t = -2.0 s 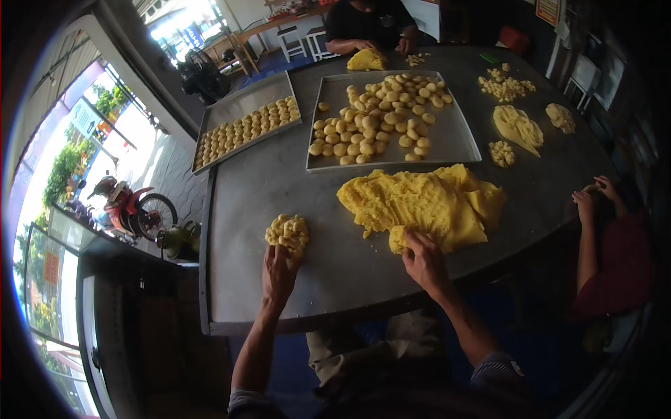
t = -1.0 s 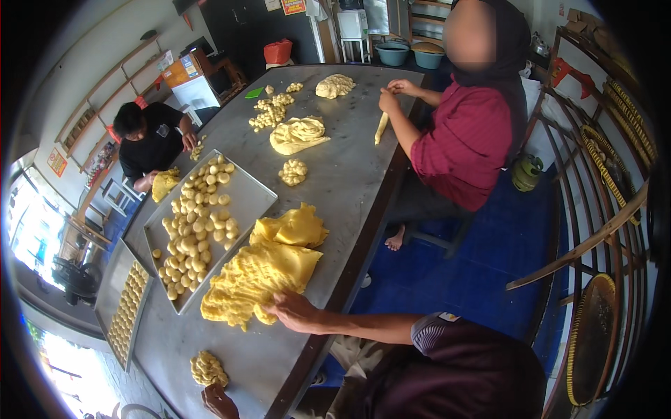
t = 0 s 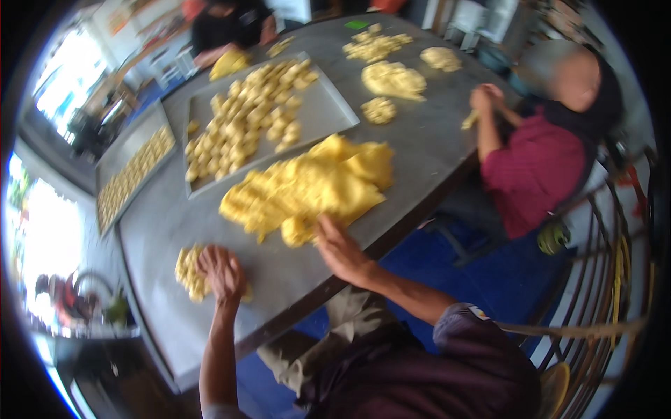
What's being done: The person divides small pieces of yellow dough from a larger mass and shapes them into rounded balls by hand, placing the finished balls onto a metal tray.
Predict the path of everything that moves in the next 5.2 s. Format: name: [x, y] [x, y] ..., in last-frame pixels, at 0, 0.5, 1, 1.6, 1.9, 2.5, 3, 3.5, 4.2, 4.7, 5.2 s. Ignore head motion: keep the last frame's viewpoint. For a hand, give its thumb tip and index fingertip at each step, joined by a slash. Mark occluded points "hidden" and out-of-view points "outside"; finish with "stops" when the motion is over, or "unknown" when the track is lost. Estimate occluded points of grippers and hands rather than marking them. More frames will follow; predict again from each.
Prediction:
small yellow dough lump: [297, 231] [297, 231] [297, 231] [297, 231] [297, 231] [301, 238] [297, 233] [311, 229] [291, 227] [302, 229] [296, 229]
small pale dough piece: [245, 292] [250, 291] [255, 289] [269, 280] [272, 291] [256, 293] [244, 295] [249, 295] hidden hidden hidden
left hand: [233, 257]/[226, 252] [239, 268]/[230, 266] [245, 287]/[240, 283] [277, 285]/[266, 276] [281, 285]/[271, 278] [241, 287]/[255, 285] [245, 289]/[243, 285] [225, 262]/[219, 260] [205, 297]/[192, 292] [196, 304]/[194, 299] [203, 284]/[200, 283]
right hand: [325, 244]/[316, 229] [301, 268]/[288, 267] [301, 277]/[285, 261] [276, 288]/[262, 281] [275, 295]/[262, 276] [318, 240]/[300, 225] [310, 241]/[301, 220] [325, 240]/[313, 218] [304, 235]/[298, 216] [321, 235]/[309, 216] [311, 232]/[303, 221]

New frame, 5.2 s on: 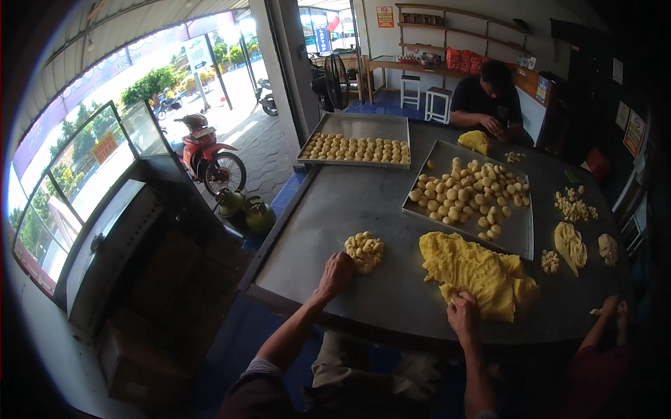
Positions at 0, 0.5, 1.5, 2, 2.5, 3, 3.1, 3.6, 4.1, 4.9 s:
small pale dough piece: [342, 271] [346, 273] hidden hidden hidden [406, 306] [423, 303] [410, 309] hidden hidden
left hand: [353, 265]/[351, 261] [343, 293]/[348, 274] [396, 313]/[393, 300] [411, 299]/[411, 279] [398, 293]/[395, 282] [405, 301]/[403, 296] [418, 305]/[418, 301] [406, 318]/[406, 308] [412, 322]/[413, 313] [393, 309]/[395, 303]
right hand: [453, 305]/[455, 294] [454, 315]/[457, 301] [461, 310]/[462, 301] [465, 329]/[465, 311] [462, 324]/[460, 310] [430, 320]/[435, 302] [424, 316]/[429, 300] [409, 319]/[407, 310] [407, 318]/[414, 301] [450, 308]/[453, 297]

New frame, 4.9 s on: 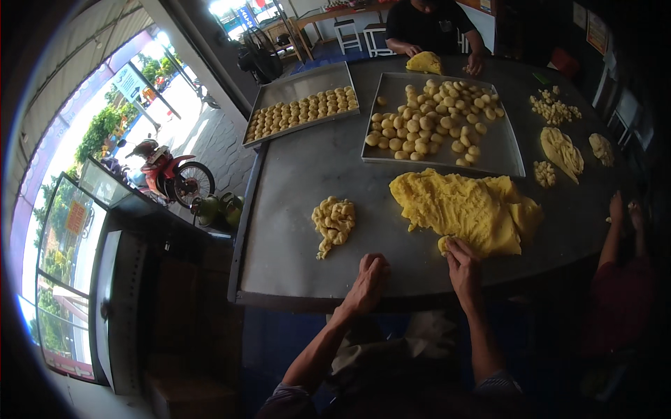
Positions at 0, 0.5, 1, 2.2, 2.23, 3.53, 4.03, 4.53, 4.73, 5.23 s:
small yellow dough lump: [446, 245] [447, 246] [446, 247] [429, 248] [432, 247] [441, 249] stops
small pale dough piece: hidden hidden hidden hidden hidden [367, 275] [372, 269] [414, 257] [398, 269] [406, 275]
left hand: [386, 271]/[387, 263] [363, 242]/[361, 244] [370, 274]/[377, 257] [308, 230]/[308, 230] [309, 231]/[310, 230] [382, 244]/[378, 230] [369, 265]/[364, 256] [405, 263]/[409, 257] [405, 268]/[403, 266] [415, 279]/[408, 268]
right hand: [449, 253]/[450, 240] [450, 261]/[450, 242] [448, 262]/[448, 242] [428, 257]/[427, 241] [429, 255]/[428, 242] [463, 256]/[459, 244] [467, 263]/[460, 253] [419, 273]/[417, 255] [410, 275]/[403, 262] [415, 270]/[412, 257]

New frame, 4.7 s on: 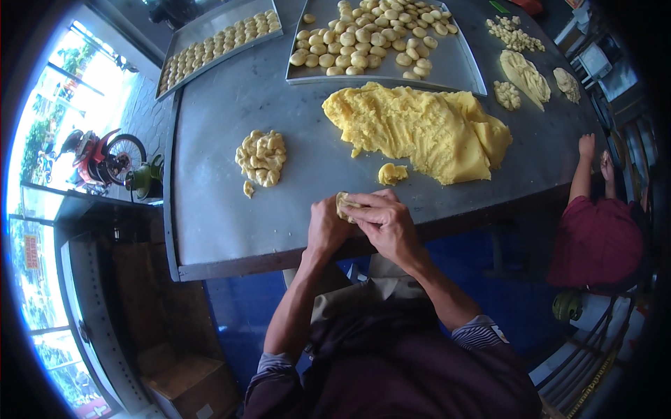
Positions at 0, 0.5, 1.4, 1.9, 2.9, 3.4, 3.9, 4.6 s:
small yellow dough lump: [392, 174] [392, 174] [372, 183] [381, 168] [398, 171] [396, 175] [394, 168] [390, 168]
small pale dough piece: [345, 206] [355, 212] [341, 207] [325, 199] [344, 156] hidden hidden hidden
left hand: [353, 204]/[350, 200] [367, 215]/[357, 203] [335, 192]/[343, 193] [340, 200]/[338, 195] [332, 182]/[334, 162] [271, 204]/[267, 191] [330, 168]/[319, 155] [311, 175]/[301, 169]
right hand: [361, 212]/[350, 198] [366, 206]/[360, 191] [390, 187]/[382, 178] [390, 170]/[384, 158] [397, 181]/[397, 160] [400, 181]/[395, 162] [407, 172]/[401, 161] [418, 189]/[410, 172]

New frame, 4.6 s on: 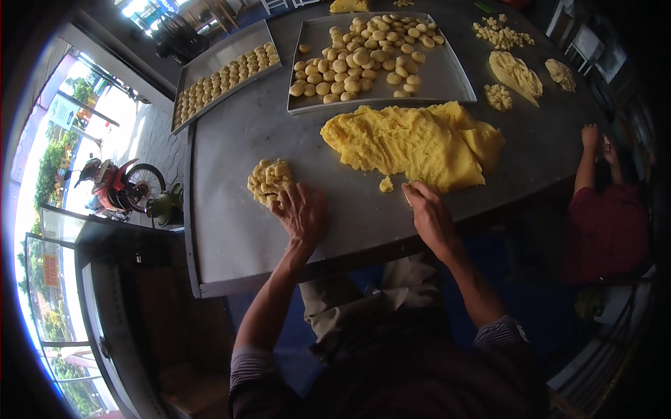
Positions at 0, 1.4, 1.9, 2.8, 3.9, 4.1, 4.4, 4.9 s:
small pale dough piece: hidden [344, 226] [344, 226] hidden [322, 226] [321, 226] [321, 226] hidden
left hand: [317, 197]/[307, 192] [360, 228]/[352, 217] [363, 223]/[352, 217] [332, 208]/[337, 224] [320, 219]/[321, 215] [309, 211]/[311, 210] [316, 190]/[310, 187] [255, 185]/[250, 167]
right hand: [416, 201]/[407, 186] [353, 236]/[344, 215] [356, 192]/[349, 165] [352, 164]/[347, 148] [382, 193]/[392, 163] [377, 195]/[386, 168] [378, 193]/[384, 168] [371, 191]/[376, 177]

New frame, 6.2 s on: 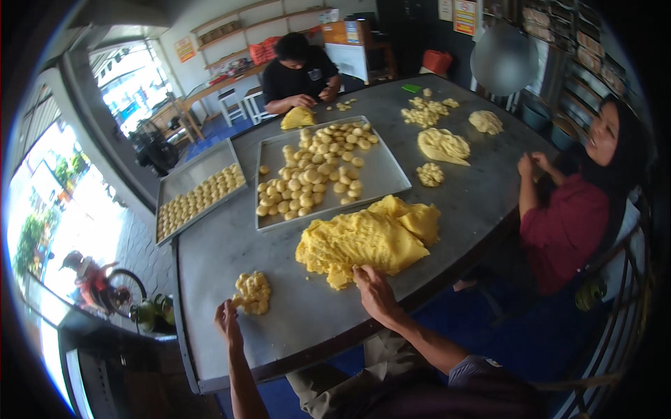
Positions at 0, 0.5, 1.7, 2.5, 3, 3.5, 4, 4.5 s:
small pale dough piece: [236, 302] [243, 313] hidden [328, 302] [324, 315] [323, 320] hidden hidden
left hand: [228, 302]/[230, 301] [252, 324]/[249, 314] [298, 304]/[289, 297] [322, 313]/[322, 308] [333, 319]/[322, 314] [336, 316]/[327, 313] [334, 317]/[326, 310] [342, 315]/[334, 314]
right hand: [364, 286]/[356, 269] [360, 284]/[356, 277] [382, 299]/[370, 285] [338, 316]/[330, 299] [328, 320]/[320, 312] [331, 312]/[324, 297] [328, 321]/[322, 319] [335, 308]/[323, 293]

